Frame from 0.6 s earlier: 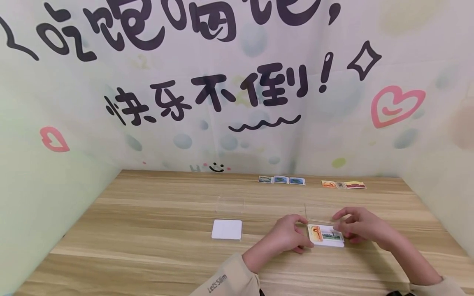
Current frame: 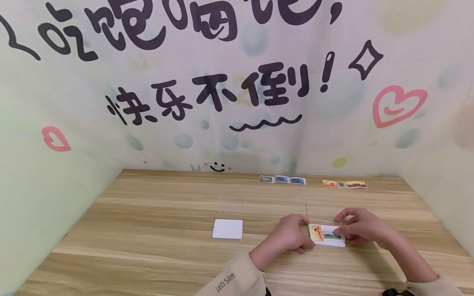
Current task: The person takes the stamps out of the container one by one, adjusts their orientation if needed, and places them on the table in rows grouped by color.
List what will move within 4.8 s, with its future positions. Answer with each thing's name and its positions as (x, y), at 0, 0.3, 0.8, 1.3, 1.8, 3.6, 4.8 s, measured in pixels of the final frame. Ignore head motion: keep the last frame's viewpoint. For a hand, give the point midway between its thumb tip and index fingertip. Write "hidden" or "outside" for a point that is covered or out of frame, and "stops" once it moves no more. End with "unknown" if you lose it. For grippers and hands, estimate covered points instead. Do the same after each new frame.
left hand: (312, 235) (313, 235) (313, 235) (313, 235) (313, 235) (316, 239) (323, 264)

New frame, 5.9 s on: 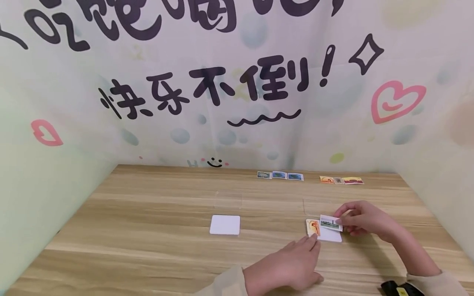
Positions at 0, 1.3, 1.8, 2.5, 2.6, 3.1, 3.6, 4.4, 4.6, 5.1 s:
white stamp with green landscape picture: (331, 224) (325, 209) (318, 202) (309, 197) (309, 197) (307, 194) (304, 190) (295, 186) (293, 186) (290, 183)
right hand: (336, 220) (330, 208) (323, 200) (313, 196) (313, 196) (311, 192) (308, 188) (298, 184) (296, 183) (293, 180)

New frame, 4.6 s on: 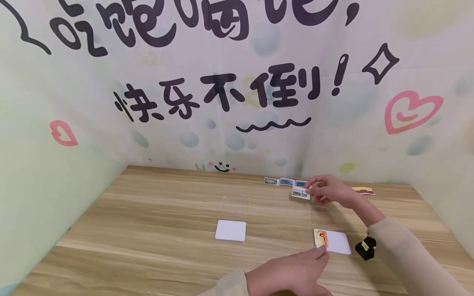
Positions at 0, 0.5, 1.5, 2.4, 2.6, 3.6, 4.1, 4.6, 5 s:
white stamp with green landscape picture: (301, 193) (298, 191) (288, 188) (281, 186) (279, 185) (272, 181) (267, 181) (263, 181) (260, 181)
right hand: (304, 191) (301, 188) (291, 185) (286, 184) (284, 183) (276, 180) (272, 179) (268, 178) (265, 179)

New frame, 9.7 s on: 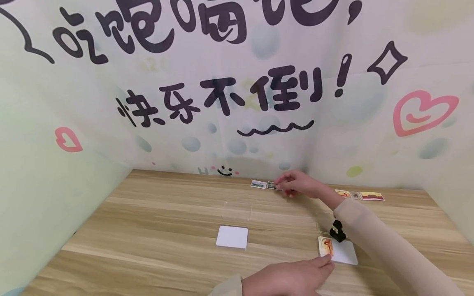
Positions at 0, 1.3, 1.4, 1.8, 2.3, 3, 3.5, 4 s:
left hand: (332, 282) (332, 281) (334, 281) (334, 279) (332, 267) (323, 245) stops
right hand: (276, 187) (285, 188) (287, 188) (293, 190) (295, 191) (300, 192) (307, 194) (315, 200)

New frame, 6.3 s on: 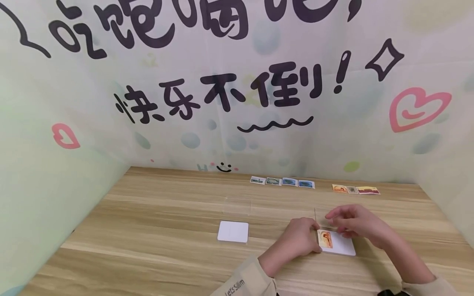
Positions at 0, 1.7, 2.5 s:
right hand: (329, 220) (326, 236) (328, 235)

